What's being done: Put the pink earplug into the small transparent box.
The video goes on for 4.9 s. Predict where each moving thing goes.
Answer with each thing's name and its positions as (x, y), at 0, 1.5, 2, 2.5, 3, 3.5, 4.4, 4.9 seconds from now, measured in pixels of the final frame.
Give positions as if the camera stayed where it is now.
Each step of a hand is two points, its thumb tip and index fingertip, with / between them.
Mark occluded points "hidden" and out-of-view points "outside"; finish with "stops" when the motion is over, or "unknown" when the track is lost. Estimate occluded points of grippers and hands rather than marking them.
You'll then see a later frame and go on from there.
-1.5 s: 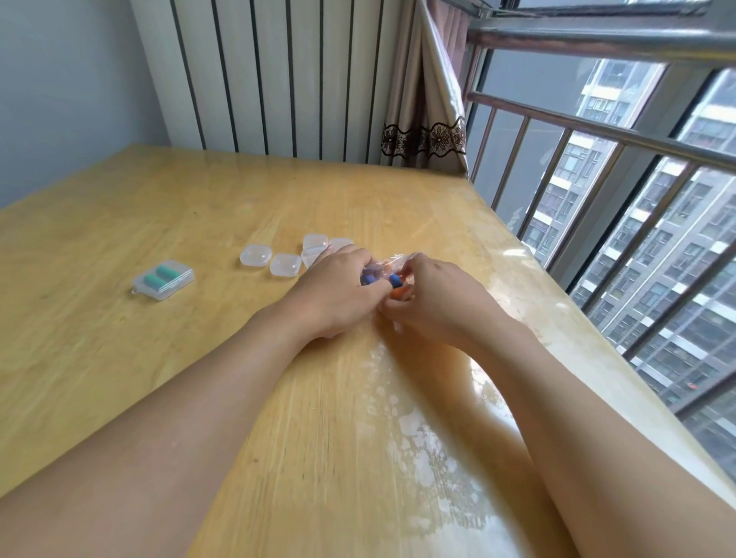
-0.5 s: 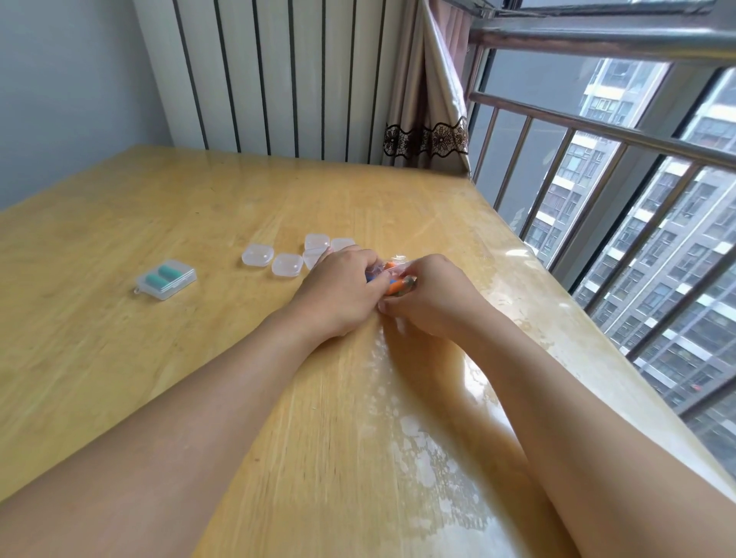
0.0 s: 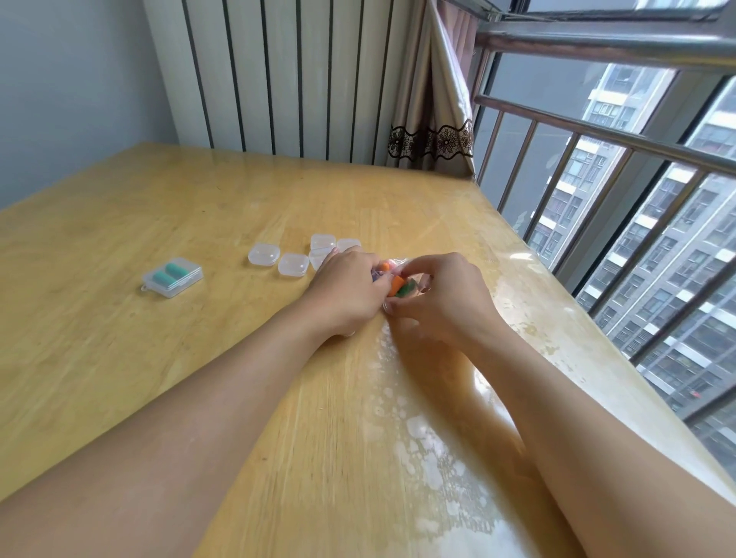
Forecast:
clear plastic bag of earplugs: (398, 281) (402, 286) (402, 287) (405, 286) (400, 284) (399, 281) (381, 280) (381, 280)
pair of pink earplugs: hidden hidden hidden hidden (404, 289) (401, 305) (370, 295) (352, 319)
left hand: (390, 265)/(381, 288) (398, 274)/(387, 288) (394, 270)/(386, 286) (395, 269)/(384, 282) (398, 271)/(385, 286) (408, 279)/(387, 285) (336, 313)/(332, 280) (343, 320)/(337, 319)
right hand: (384, 302)/(391, 276) (407, 272)/(410, 278) (409, 279)/(414, 275) (407, 271)/(420, 283) (386, 305)/(404, 304) (390, 308)/(403, 315) (361, 304)/(377, 316) (346, 324)/(366, 338)

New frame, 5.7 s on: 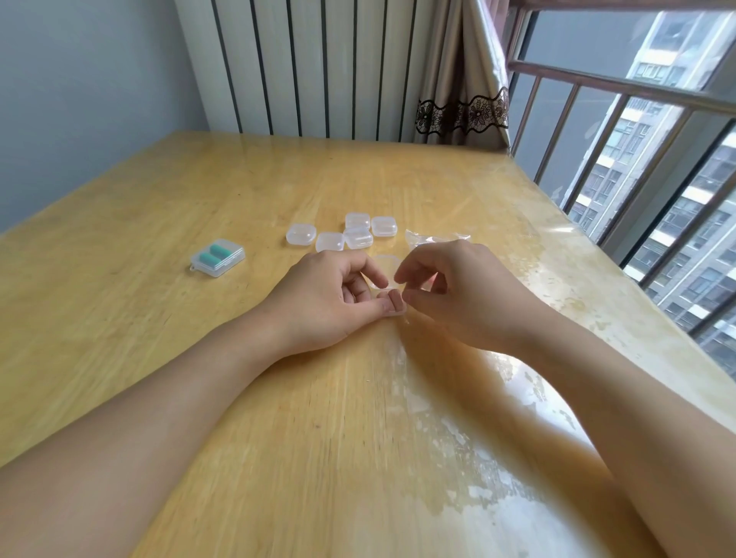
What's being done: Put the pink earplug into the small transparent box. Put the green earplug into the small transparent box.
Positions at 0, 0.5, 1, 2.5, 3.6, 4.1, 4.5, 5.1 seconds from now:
pair of pink earplugs: (392, 300) (395, 303) (392, 302) (280, 262) (266, 267) stops
small transparent box: (391, 303) (392, 302) (392, 301) (280, 262) (266, 268) stops
small transparent box: (330, 243) (330, 243) (330, 243) (330, 243) (361, 242) (398, 250) (405, 244) (406, 262)
left hand: (404, 300)/(389, 287) (400, 299)/(392, 296) (393, 294)/(368, 271) (291, 271)/(280, 262) (376, 253)/(370, 214) (416, 273)/(392, 233) (409, 266)/(400, 219) (400, 284)/(406, 240)
right hand: (406, 291)/(397, 284) (408, 274)/(405, 253) (402, 287)/(394, 270) (433, 274)/(435, 264) (457, 257)/(442, 246) (418, 279)/(396, 246) (403, 257)/(396, 252) (410, 270)/(413, 287)

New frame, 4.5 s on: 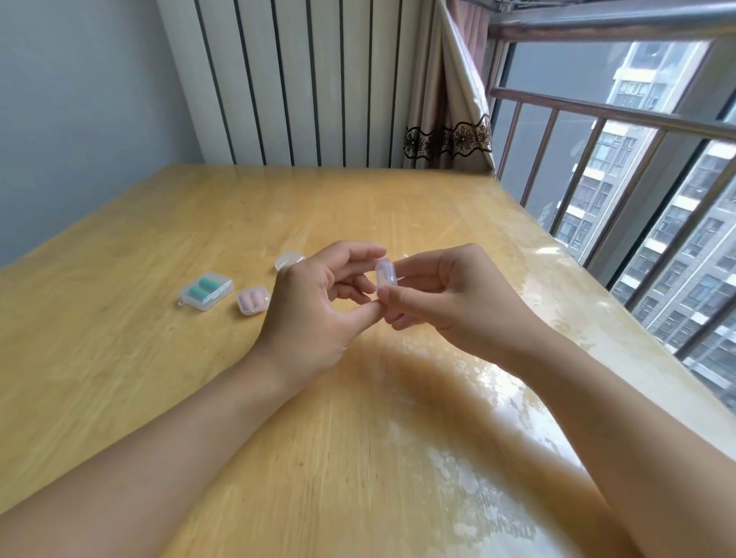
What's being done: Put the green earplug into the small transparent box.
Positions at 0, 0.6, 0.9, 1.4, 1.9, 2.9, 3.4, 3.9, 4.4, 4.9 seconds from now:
small transparent box: (385, 276) (388, 293) (381, 283) (353, 311) hidden hidden hidden hidden hidden hidden
left hand: (391, 296)/(381, 251) (383, 313)/(388, 269) (370, 282)/(375, 270) (355, 310)/(325, 309) (419, 337)/(422, 296) (422, 290)/(406, 295) (422, 295)/(412, 288) (422, 300)/(420, 290) (416, 296)/(406, 293) (412, 295)/(418, 281)
right hand: (383, 289)/(377, 283) (392, 299)/(396, 316) (399, 278)/(396, 288) (424, 299)/(434, 298) (412, 301)/(419, 281) (435, 288)/(442, 295) (423, 298)/(442, 292) (424, 295)/(417, 281) (423, 295)/(410, 288) (411, 291)/(404, 276)

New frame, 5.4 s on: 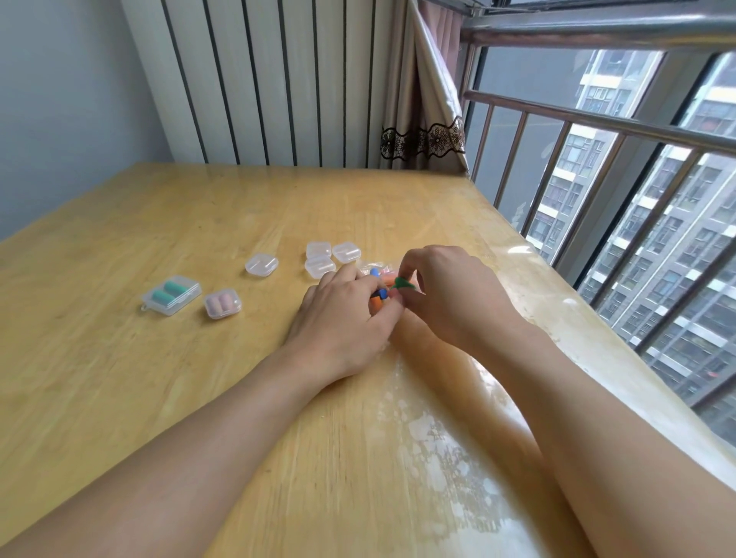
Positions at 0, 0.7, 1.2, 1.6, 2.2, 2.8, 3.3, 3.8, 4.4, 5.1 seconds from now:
small transparent box: hidden hidden (326, 318) (335, 338) (341, 336) (342, 341) (342, 340) (337, 335) (340, 329) (338, 335)
pair of green earplugs: (403, 283) (383, 251) (327, 302) (330, 324) (336, 334) (336, 339) (333, 338) (330, 331) (338, 331) (333, 337)
left hand: (399, 289)/(391, 299) (370, 278)/(371, 260) (323, 310)/(320, 302) (333, 337)/(330, 324) (335, 331)/(330, 323) (333, 335)/(332, 327) (341, 336)/(333, 329) (338, 328)/(330, 325) (340, 329)/(335, 301) (340, 352)/(339, 328)
right hand: (398, 281)/(402, 277) (386, 258)/(385, 260) (339, 302)/(330, 302) (334, 325)/(330, 326) (350, 330)/(324, 321) (360, 332)/(323, 330) (347, 342)/(344, 339) (335, 336)/(345, 329) (345, 316)/(338, 297) (355, 343)/(334, 328)

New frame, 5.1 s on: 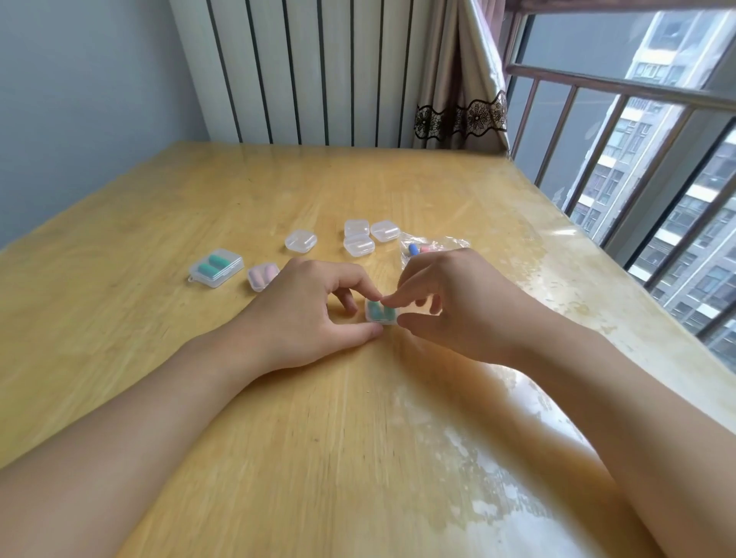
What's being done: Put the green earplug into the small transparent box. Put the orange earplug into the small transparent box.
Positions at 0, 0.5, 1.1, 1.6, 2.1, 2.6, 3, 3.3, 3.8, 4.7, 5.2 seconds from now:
clear plastic bag of earplugs: (430, 249) (430, 249) (430, 249) (430, 249) (430, 249) (430, 249) (430, 249) (430, 249) (430, 249) (435, 261) (443, 261)
small transparent box: (381, 312) (374, 307) hidden hidden hidden hidden hidden hidden hidden (305, 281) (305, 281)
pair of green earplugs: (381, 312) (374, 307) hidden hidden hidden hidden hidden hidden hidden (304, 280) (304, 280)
small transparent box: (300, 242) (300, 242) (307, 240) (382, 225) (389, 244) (395, 251) (399, 262) (398, 255) (368, 295) (364, 283) (362, 273)
left hand: (384, 329)/(382, 305) (384, 323)/(369, 303) (337, 257)/(325, 229) (386, 226)/(373, 215) (394, 240)/(384, 241) (412, 277)/(399, 242) (410, 282)/(411, 258) (382, 264)/(393, 239) (360, 292)/(347, 293) (425, 281)/(428, 281) (450, 292)/(430, 283)
right hand: (398, 321)/(376, 305) (405, 312)/(380, 296) (438, 258)/(427, 257) (435, 241)/(426, 230) (397, 251)/(398, 256) (403, 258)/(395, 245) (406, 272)/(394, 258) (446, 258)/(421, 229) (458, 265)/(455, 269) (449, 274)/(452, 266) (454, 263)/(446, 255)

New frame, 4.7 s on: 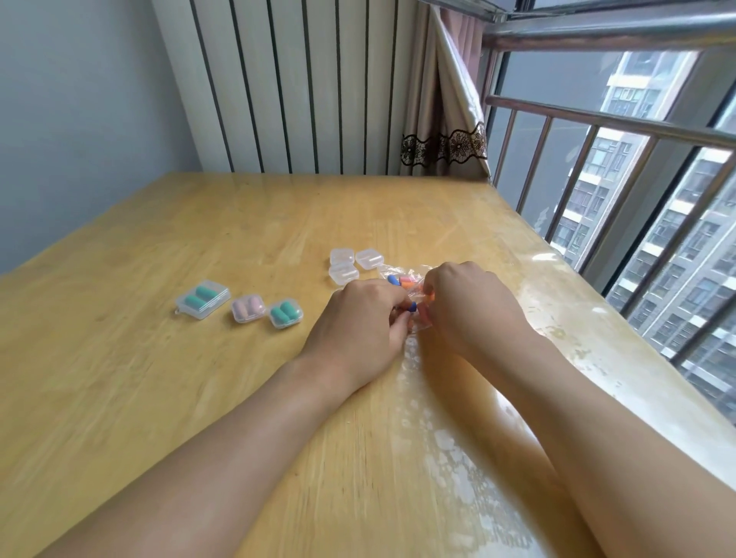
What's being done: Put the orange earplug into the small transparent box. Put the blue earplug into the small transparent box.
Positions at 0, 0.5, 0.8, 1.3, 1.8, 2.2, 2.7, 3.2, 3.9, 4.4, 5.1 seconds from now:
small transparent box: (339, 319) (334, 313) (334, 313) (334, 313) (334, 313) (334, 313) (322, 336) (321, 337) (324, 336) (303, 323) hidden
orange earplug: (409, 311) (409, 311) (411, 314) (408, 289) (329, 317) (329, 327) (334, 328) (332, 330) (333, 331) (306, 320) hidden
orange earplug: (429, 298) hidden hidden hidden (363, 307) (342, 326) (346, 326) (343, 328) (345, 329) (315, 318) hidden
left hand: (406, 309)/(410, 309) (431, 319)/(412, 311) (430, 320)/(419, 311) (421, 295)/(411, 283) (333, 309)/(332, 299) (343, 317)/(343, 313) (343, 319)/(346, 317) (338, 311)/(343, 313) (342, 360)/(337, 319) (326, 325)/(304, 323) (353, 270)/(344, 238)
right hand: (430, 301)/(434, 293) (434, 291)/(426, 284) (421, 272)/(417, 276) (429, 282)/(421, 281) (370, 314)/(366, 308) (347, 328)/(344, 325) (348, 334)/(342, 330) (344, 335)/(342, 316) (344, 343)/(331, 332) (426, 274)/(423, 274) (433, 288)/(416, 283)

